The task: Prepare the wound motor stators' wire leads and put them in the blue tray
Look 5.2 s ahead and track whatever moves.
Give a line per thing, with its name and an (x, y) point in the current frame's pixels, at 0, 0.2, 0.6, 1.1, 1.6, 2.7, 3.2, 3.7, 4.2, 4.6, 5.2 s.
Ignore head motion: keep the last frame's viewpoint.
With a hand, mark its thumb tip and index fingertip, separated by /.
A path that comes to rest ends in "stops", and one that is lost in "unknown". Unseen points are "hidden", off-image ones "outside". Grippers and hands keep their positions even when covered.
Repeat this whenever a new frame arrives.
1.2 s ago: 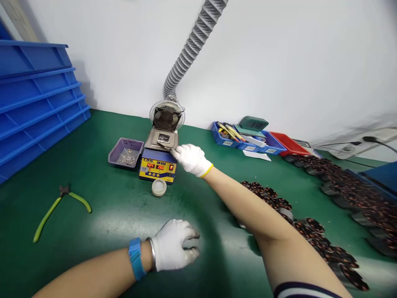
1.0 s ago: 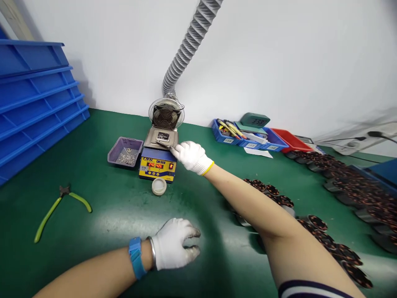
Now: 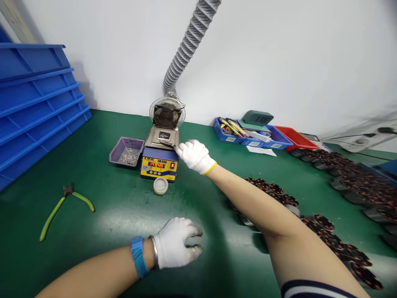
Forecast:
flat metal scraper: (167, 143) (169, 142) (166, 145) (169, 144) (173, 141) (170, 145) (170, 144) (170, 144) (180, 133) (175, 136) (169, 140)
right hand: (179, 150)/(177, 148) (181, 149)/(178, 147) (180, 153)/(175, 148) (183, 150)/(181, 147) (188, 146)/(184, 144) (186, 151)/(182, 149) (186, 149)/(182, 147) (185, 147)/(182, 146) (189, 138)/(188, 135) (182, 138)/(181, 138) (174, 141)/(173, 143)

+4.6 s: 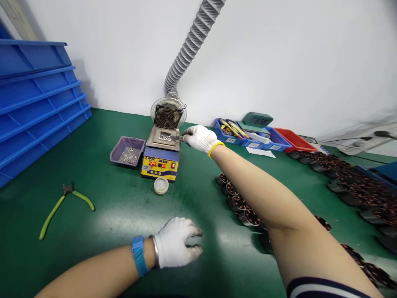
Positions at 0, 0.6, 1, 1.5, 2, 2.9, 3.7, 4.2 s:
flat metal scraper: (176, 137) (171, 140) (170, 142) (172, 142) (156, 140) (165, 154) hidden hidden
left hand: (200, 250)/(200, 236) (200, 250)/(201, 236) (199, 250)/(200, 236) (199, 250)/(201, 235) (201, 250)/(201, 237) (199, 248)/(200, 237) (191, 229)/(179, 204) (210, 255)/(194, 228)
right hand: (184, 138)/(182, 139) (176, 141)/(175, 143) (175, 142)/(174, 141) (178, 142)/(176, 143) (158, 141)/(158, 140) (177, 161)/(174, 156) (267, 260)/(281, 248) (271, 255)/(273, 250)

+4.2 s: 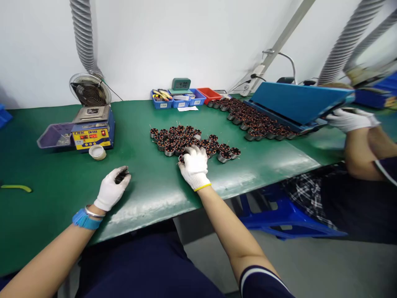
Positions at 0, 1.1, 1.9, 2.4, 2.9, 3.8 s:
copper-wound motor stator: (184, 159) (99, 168) (114, 180) (114, 182) (117, 178) (105, 179)
copper-wound motor stator: hidden hidden hidden hidden (186, 179) (178, 184)
bunch of copper-wound motor stators: (189, 142) (189, 142) (189, 142) (185, 139) (164, 144) (147, 150)
right hand: (179, 164)/(181, 160) (96, 167)/(100, 166) (227, 127)/(235, 126) (228, 126)/(216, 130) (174, 140)/(173, 133) (139, 147)/(137, 141)

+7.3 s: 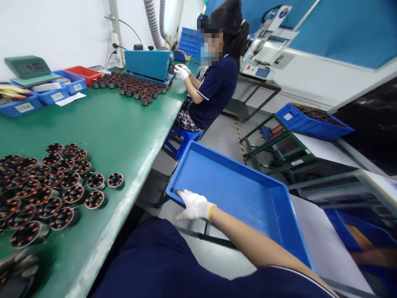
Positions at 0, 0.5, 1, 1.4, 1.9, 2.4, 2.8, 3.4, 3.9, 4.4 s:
large blue plastic tray: (236, 203) (198, 182) (188, 169) (156, 174) stops
right hand: (178, 214)/(178, 193) (152, 198)/(153, 195) (144, 197)/(147, 194) (94, 261)/(77, 255) outside outside outside outside outside outside

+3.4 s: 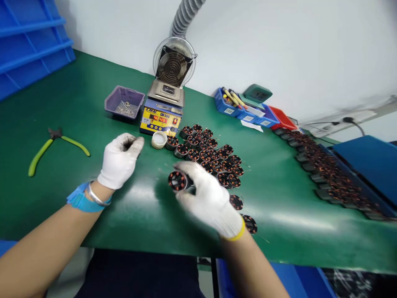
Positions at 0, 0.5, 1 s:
copper-wound motor stator: (177, 180) (168, 144) (167, 136)
left hand: (144, 140)/(139, 150) (149, 151)/(147, 138) (152, 153)/(148, 135)
right hand: (181, 188)/(173, 165) (169, 153)/(165, 139) (163, 136)/(170, 141)

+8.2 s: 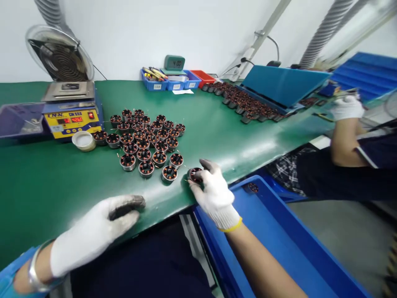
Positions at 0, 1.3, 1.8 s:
copper-wound motor stator: (195, 176) (92, 193) (97, 172)
left hand: (140, 216)/(141, 205) (59, 159)/(76, 185) (85, 176)/(67, 154)
right hand: (189, 179)/(190, 175) (60, 175)/(57, 179) (98, 168)/(92, 153)

